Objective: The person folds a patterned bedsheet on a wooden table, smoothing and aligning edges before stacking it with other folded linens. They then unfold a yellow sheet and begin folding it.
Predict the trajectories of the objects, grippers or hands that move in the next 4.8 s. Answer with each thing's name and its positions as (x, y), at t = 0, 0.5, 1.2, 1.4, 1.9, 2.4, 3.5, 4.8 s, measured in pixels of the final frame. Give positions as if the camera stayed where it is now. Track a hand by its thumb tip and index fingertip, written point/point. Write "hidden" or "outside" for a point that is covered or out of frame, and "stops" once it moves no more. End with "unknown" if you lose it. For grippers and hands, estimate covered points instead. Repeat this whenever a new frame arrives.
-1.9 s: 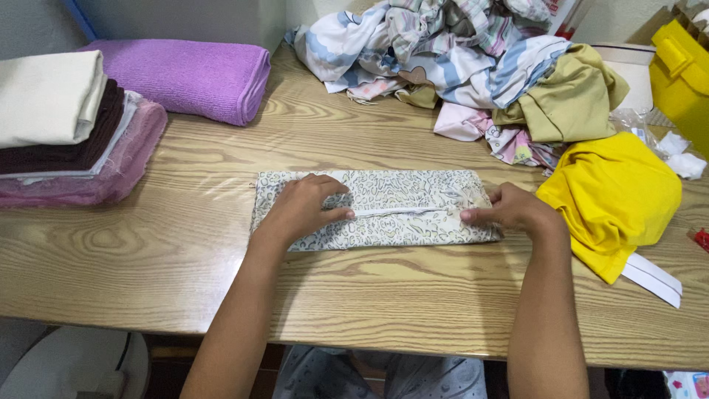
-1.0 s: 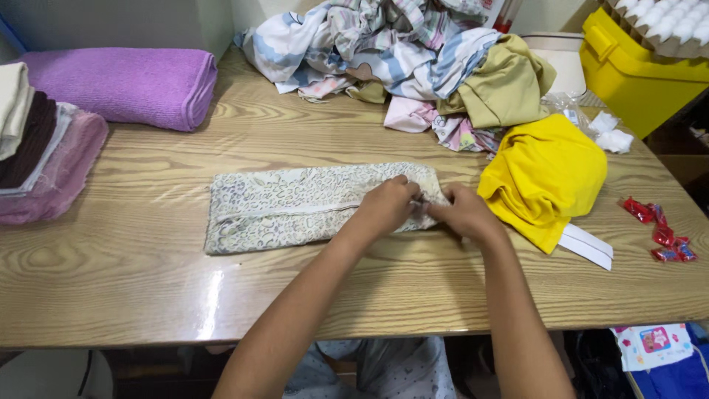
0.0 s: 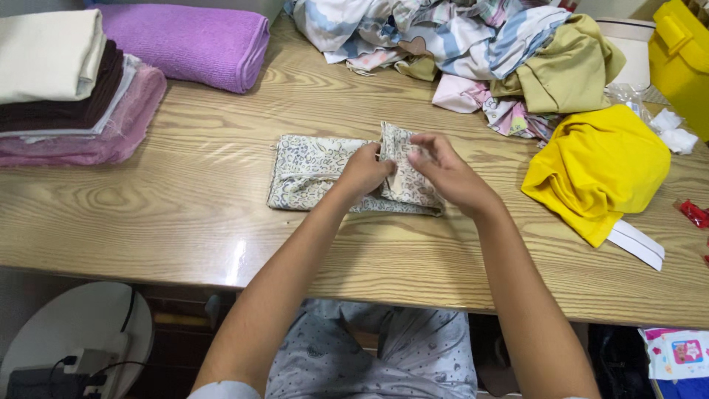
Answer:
white patterned folded bedsheet: (352, 173) (346, 171) (348, 174) (346, 173) (345, 174) (348, 172) (341, 169) (338, 181)
left hand: (396, 165)/(393, 159) (399, 162)/(389, 127) (406, 175)/(399, 151) (387, 173)/(382, 148) (393, 171)/(374, 165) (382, 155)/(367, 150) (394, 177)/(388, 154) (384, 181)/(372, 157)
right hand: (409, 164)/(414, 146) (398, 176)/(405, 146) (402, 180)/(405, 151) (404, 180)/(411, 154) (408, 176)/(414, 150) (403, 174)/(408, 147) (398, 191)/(403, 160) (407, 171)/(430, 167)

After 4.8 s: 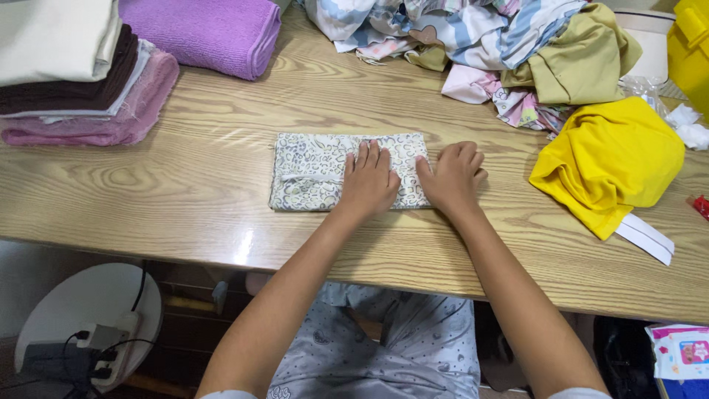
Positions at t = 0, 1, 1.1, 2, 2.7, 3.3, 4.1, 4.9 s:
white patterned folded bedsheet: (348, 172) (366, 174) (359, 173) (348, 170) (353, 158) (362, 168) (368, 171) (375, 155)
left hand: (394, 172)/(382, 148) (368, 158)/(362, 119) (358, 160)/(354, 122) (323, 160)/(327, 143) (327, 156)/(317, 133) (336, 163)/(326, 137) (354, 173)/(334, 137) (376, 152)/(365, 130)
right hand: (417, 162)/(441, 158) (375, 143)/(364, 139) (360, 149)/(351, 143) (356, 220)/(355, 148) (399, 186)/(409, 184) (414, 193)/(418, 197) (373, 167)/(392, 140) (378, 146)/(389, 122)

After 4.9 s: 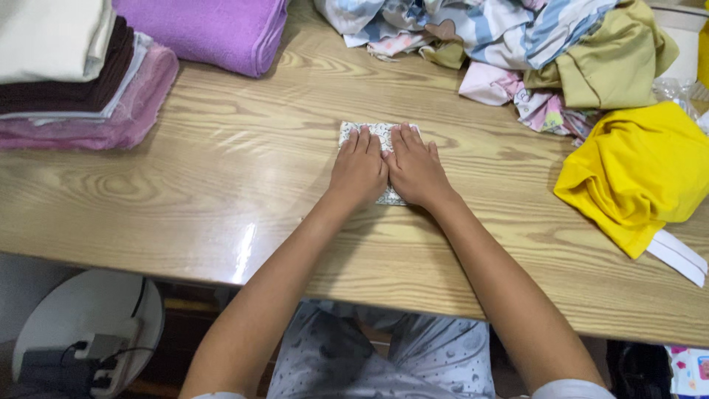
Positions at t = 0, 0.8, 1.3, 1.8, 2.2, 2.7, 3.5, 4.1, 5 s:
white patterned folded bedsheet: (382, 162) (382, 143) (387, 140) (391, 129) stops
left hand: (383, 158)/(372, 134) (377, 140)/(359, 112) (386, 136)/(372, 109) (370, 141)/(371, 112) (358, 116)/(340, 124) (353, 117)/(342, 125) (347, 109)/(339, 108) (383, 136)/(376, 109) (361, 122)/(344, 93)
right hand: (385, 153)/(397, 127) (394, 136)/(405, 108) (425, 115)/(430, 94) (405, 131)/(417, 140) (419, 120)/(434, 121) (423, 119)/(438, 127) (428, 109)/(435, 111) (388, 134)/(393, 108) (410, 130)/(430, 110)

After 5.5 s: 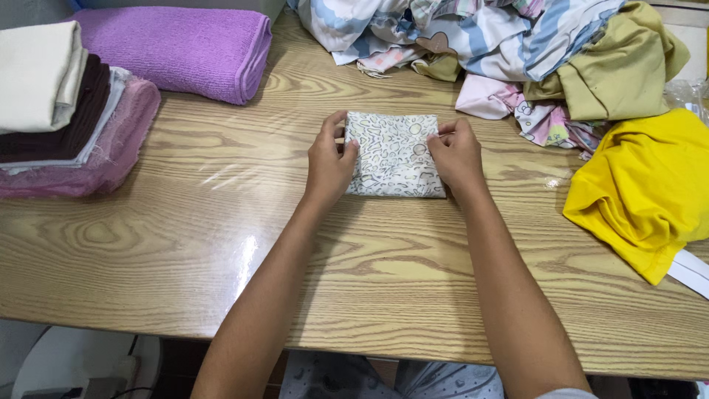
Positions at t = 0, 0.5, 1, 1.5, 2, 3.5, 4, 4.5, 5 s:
left hand: (354, 141)/(344, 114) (355, 145)/(351, 130) (358, 149)/(353, 130) (377, 152)/(378, 126) (378, 162)/(369, 133) (343, 118)/(340, 127) (347, 113)/(356, 127) stops
right hand: (429, 137)/(439, 132) (429, 141)/(436, 127) (424, 147)/(436, 131) (395, 144)/(395, 131) (384, 161)/(393, 134) (427, 130)/(428, 112) (423, 117)/(418, 116) (432, 113)/(424, 118) (437, 111)/(429, 118)

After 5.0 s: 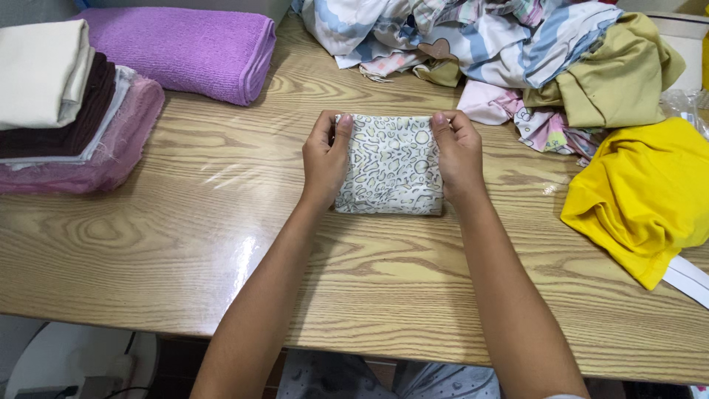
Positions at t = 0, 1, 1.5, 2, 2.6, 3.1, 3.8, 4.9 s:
white patterned folded bedsheet: (390, 164) (371, 143) (386, 127) (383, 127) (383, 131) (393, 140) (389, 143) (264, 149)
left hand: (348, 115)/(353, 127) (314, 106)/(327, 121) (349, 115)/(351, 105) (342, 116)/(339, 107) (363, 126)/(340, 104) (371, 131)/(351, 108) (342, 115)/(354, 122) (242, 114)/(246, 114)
right hand: (438, 113)/(430, 120) (406, 132)/(402, 136) (426, 117)/(424, 114) (423, 115)/(424, 124) (404, 133)/(414, 115) (422, 126)/(416, 125) (426, 122)/(417, 121) (328, 125)/(318, 129)

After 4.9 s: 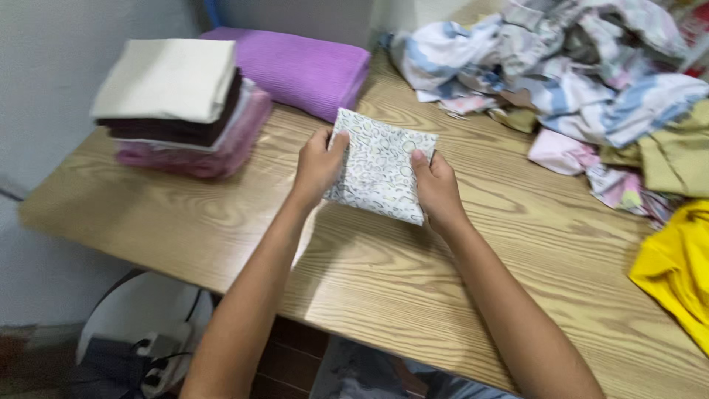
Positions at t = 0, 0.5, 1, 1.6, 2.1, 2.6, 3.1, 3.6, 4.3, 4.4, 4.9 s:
white patterned folded bedsheet: (381, 165) (226, 125) (105, 50) (124, 47) (118, 46) (142, 55) (153, 68) (153, 68) hidden hidden hidden
left hand: (344, 131)/(344, 131) (211, 112)/(217, 103) (113, 70)/(126, 55) (118, 68)/(131, 52) (138, 51)/(144, 53) (181, 70)/(164, 47) (174, 76)/(154, 51) (342, 98)/(340, 84) (536, 183)/(538, 175) (555, 189)/(559, 180) (623, 196)/(621, 186)
right hand: (417, 151)/(404, 152) (300, 115)/(299, 115) (212, 95)/(212, 66) (194, 95)/(198, 61) (191, 82)/(194, 54) (188, 88)/(204, 57) (217, 104)/(231, 73) (338, 131)/(340, 114) (535, 201)/(535, 189) (556, 207)/(556, 195) (646, 206)/(653, 196)

